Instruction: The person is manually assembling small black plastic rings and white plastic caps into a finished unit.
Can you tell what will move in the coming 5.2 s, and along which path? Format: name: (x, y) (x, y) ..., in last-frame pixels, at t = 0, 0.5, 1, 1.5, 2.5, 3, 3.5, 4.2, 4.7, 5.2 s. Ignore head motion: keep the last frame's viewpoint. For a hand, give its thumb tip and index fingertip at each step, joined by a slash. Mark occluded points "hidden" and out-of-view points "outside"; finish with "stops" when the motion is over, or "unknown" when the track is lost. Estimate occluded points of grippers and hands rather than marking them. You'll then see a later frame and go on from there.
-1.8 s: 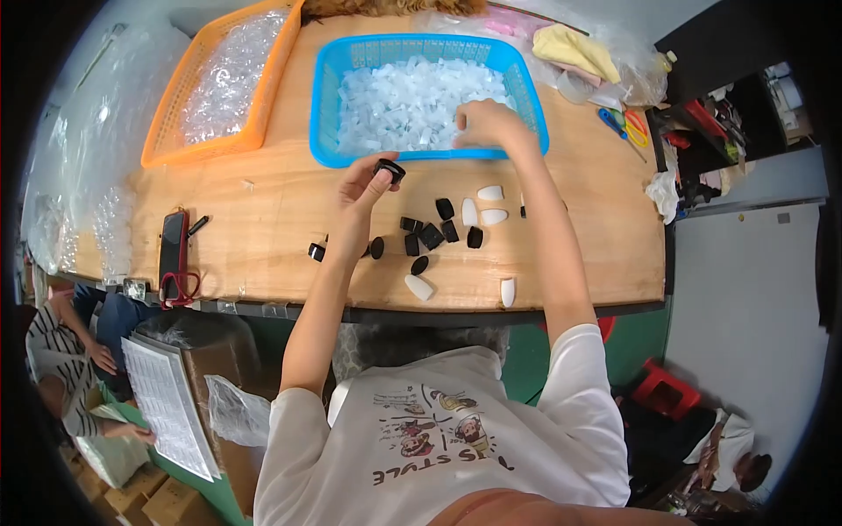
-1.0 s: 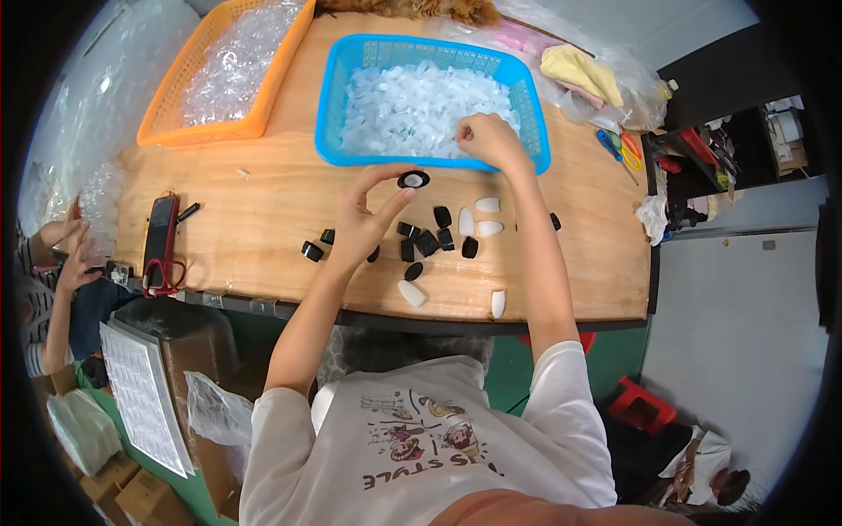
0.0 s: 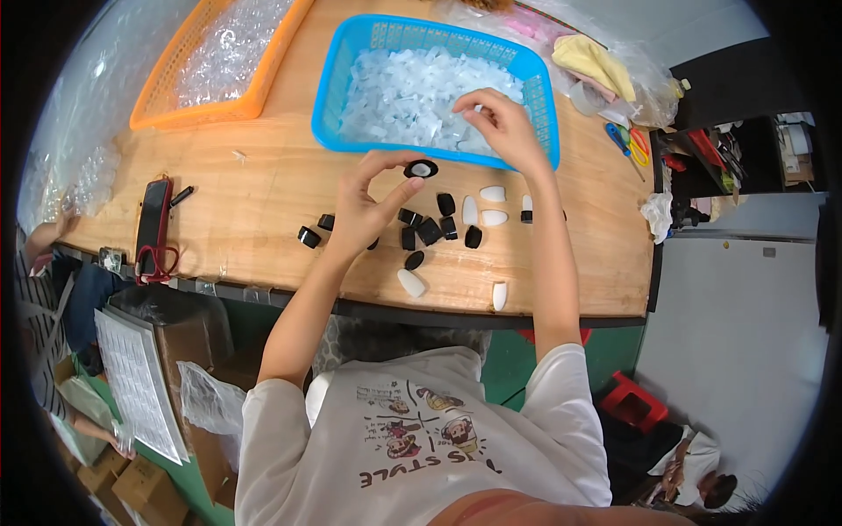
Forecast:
black ring with white cap fitted: (421, 168) (423, 174) (423, 178) (406, 162) (403, 162) (405, 164) (408, 166) (412, 176) (405, 173) (400, 168)
small translucent plastic insert: (457, 108) (426, 174) hidden hidden hidden hidden hidden hidden hidden hidden
left hand: (421, 182)/(419, 160) (424, 190)/(425, 163) (425, 192)/(428, 167) (409, 176)/(404, 154) (402, 176)/(402, 154) (405, 178)/(404, 155) (408, 181)/(407, 157) (406, 187)/(409, 164) (393, 180)/(396, 157) (396, 179)/(395, 157)
right hand: (462, 128)/(454, 119) (442, 180)/(441, 177) (442, 184)/(435, 181) (465, 182)/(461, 182) (437, 223)/(432, 220) (424, 230)/(421, 226) (419, 236)/(415, 230) (497, 410)/(492, 412) (471, 452)/(464, 457) (478, 483)/(478, 480)

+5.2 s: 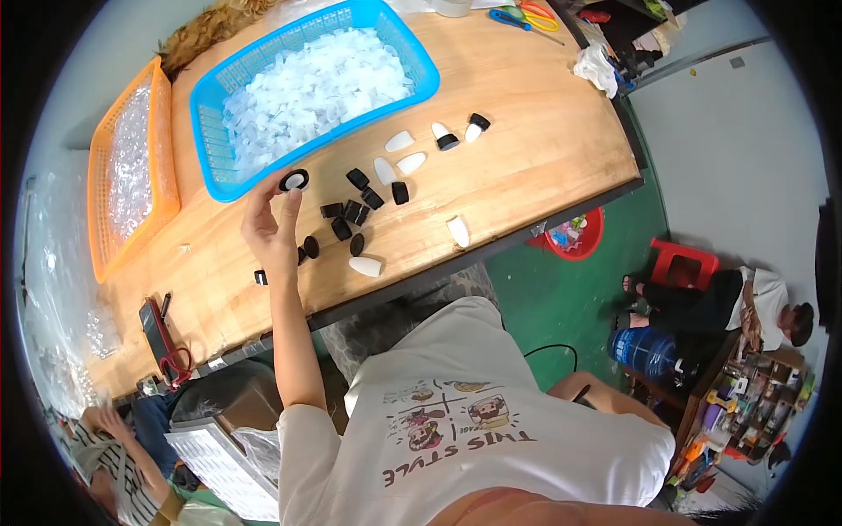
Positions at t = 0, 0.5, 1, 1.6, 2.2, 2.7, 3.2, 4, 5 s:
black mesh bag: hidden hidden hidden (669, 294) (618, 295) (541, 251) (582, 218) hidden hidden
right hand: (560, 412)/(559, 409) (513, 418)/(518, 414) (513, 375)/(518, 378) (694, 348)/(709, 329) (619, 296)/(624, 261) (666, 293)/(657, 227) (637, 228)/(635, 203) (529, 382)/(526, 372) (526, 371)/(516, 371)

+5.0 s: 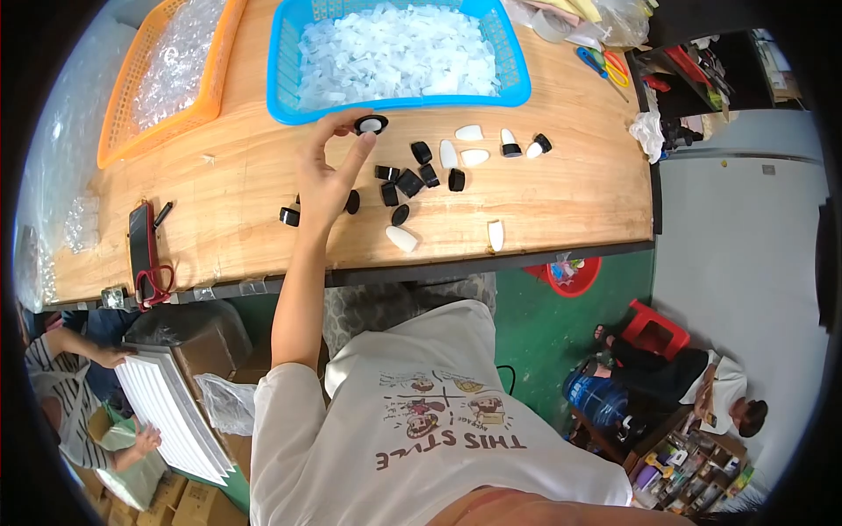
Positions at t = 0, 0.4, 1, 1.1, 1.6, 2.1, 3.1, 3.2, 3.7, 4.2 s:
black ring with white cap fitted: (371, 125) (370, 124) (379, 120) (378, 120) (378, 122) (388, 128) (387, 132) (394, 131) (393, 129) (398, 138)
small translucent plastic insert: hidden hidden hidden hidden (428, 61) (444, 132) (389, 133) (396, 134) (391, 133) hidden
left hand: (372, 138)/(368, 115) (370, 139)/(366, 116) (379, 135)/(376, 111) (379, 135)/(375, 113) (378, 136)/(374, 114) (385, 141)/(386, 118) (391, 147)/(392, 125) (385, 141)/(387, 125) (380, 136)/(383, 117) (385, 140)/(388, 125)
right hand: (499, 384)/(489, 381) (501, 179)/(498, 176) (414, 68)/(406, 54) (401, 81)/(389, 60) (432, 69)/(422, 58) (451, 138)/(443, 133) (413, 143)/(403, 133) (407, 141)/(404, 129) (397, 137)/(393, 120) (399, 137)/(396, 126)

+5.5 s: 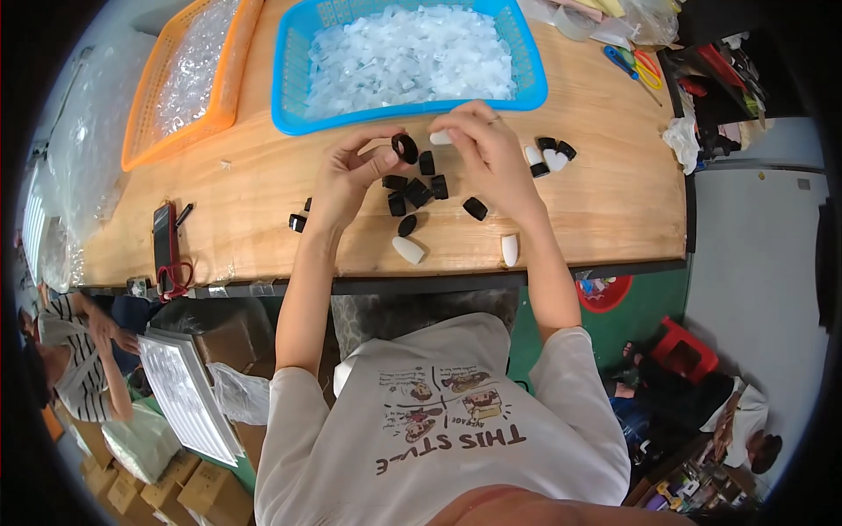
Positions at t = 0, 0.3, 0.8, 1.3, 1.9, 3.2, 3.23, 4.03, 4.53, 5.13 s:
black plastic ring: (405, 149) (409, 144) (409, 145) (411, 155) (420, 160) (386, 136) (377, 132) (358, 129) (380, 136) (372, 137)
white plastic cap: (443, 137) (428, 142) (426, 150) (412, 158) (417, 163) (385, 137) (376, 133) (365, 128) (386, 137) (382, 136)
small translucent plastic insert: hidden hidden hidden hidden hidden hidden hidden (414, 56) (394, 136) (389, 134)
left hand: (395, 156)/(399, 131) (398, 149)/(398, 125) (393, 148)/(401, 129) (397, 147)/(387, 121) (396, 147)/(400, 152) (377, 142)/(382, 123) (366, 138)/(373, 119) (369, 136)/(371, 111) (395, 150)/(391, 123) (393, 150)/(385, 122)
right hand: (448, 136)/(443, 129) (427, 146)/(437, 127) (422, 153)/(427, 141) (404, 169)/(422, 153) (413, 170)/(428, 156) (425, 139)/(426, 120) (430, 119)/(430, 107) (423, 58)/(421, 51) (405, 138)/(401, 130) (411, 141)/(397, 134)

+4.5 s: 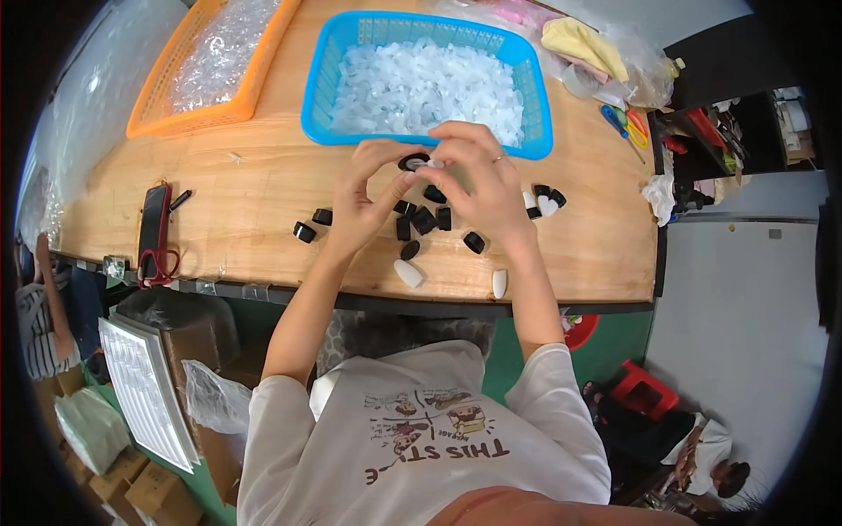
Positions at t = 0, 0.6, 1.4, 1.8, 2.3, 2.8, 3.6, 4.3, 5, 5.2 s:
black plastic ring: (414, 163) (413, 162) (413, 160) (417, 157) (420, 162) (415, 173) (418, 175) (521, 190) (527, 193) (529, 194)
white plastic cap: (414, 164) (415, 163) (412, 162) (416, 159) hidden hidden hidden (525, 178) stops
black plastic ring: (405, 208) (405, 208) (405, 208) (405, 208) (405, 208) (405, 208) (405, 208) (412, 206) (429, 176) (425, 173)
white plastic cap: (488, 178) (488, 178) (488, 178) (488, 178) (488, 178) (488, 178) (488, 178) (488, 178) (485, 176) (469, 175)
small translucent plastic insert: hidden hidden (467, 107) (425, 104) (421, 162) (414, 175) (416, 177) hidden hidden hidden
left hand: (416, 177)/(417, 152) (414, 177)/(414, 150) (408, 175)/(408, 150) (413, 170)/(418, 147) (413, 168)/(415, 154) (407, 171)/(411, 165) (405, 170)/(413, 163) (401, 200)/(407, 192) (422, 180)/(429, 160) (415, 177)/(421, 161)
right hand: (430, 168)/(430, 161) (434, 172)/(426, 164) (467, 113)/(461, 105) (430, 122)/(427, 115) (428, 170)/(433, 164) (420, 173)/(421, 160) (427, 179)/(424, 164) (522, 198)/(525, 185) (488, 179)/(486, 170) (476, 173)/(480, 160)

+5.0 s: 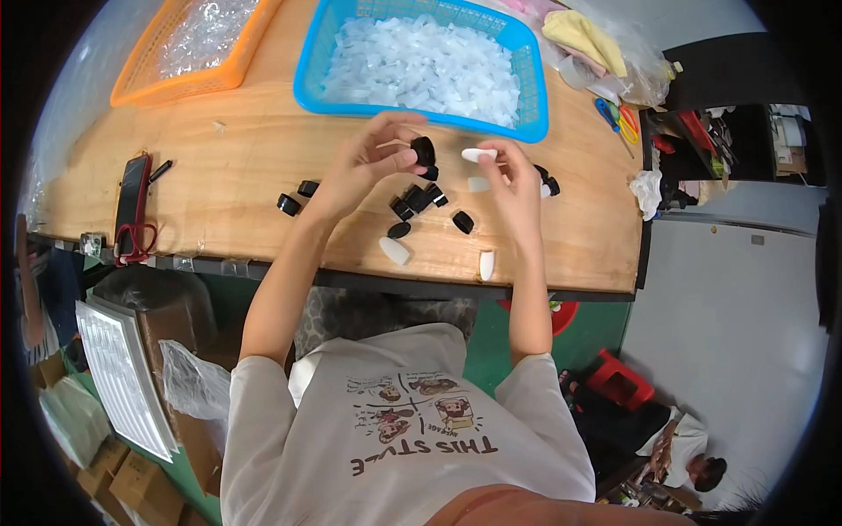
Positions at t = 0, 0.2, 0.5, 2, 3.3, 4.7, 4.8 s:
black plastic ring: (422, 151) (418, 147) (421, 147) (425, 143) (412, 137) (424, 142) (422, 143)
white plastic cap: (478, 155) (464, 152) (436, 153) (424, 148) (400, 144) (426, 151) (425, 151)
left hand: (415, 154)/(423, 135) (408, 151)/(415, 135) (410, 152)/(417, 133) (407, 153)/(405, 146) (399, 146)/(401, 140) (405, 159)/(405, 152) (406, 160)/(406, 153)
right hand: (480, 158)/(479, 149) (473, 150)/(478, 137) (433, 155)/(444, 145) (421, 158)/(436, 143) (418, 157)/(431, 148) (438, 155)/(445, 151) (437, 156)/(442, 152)

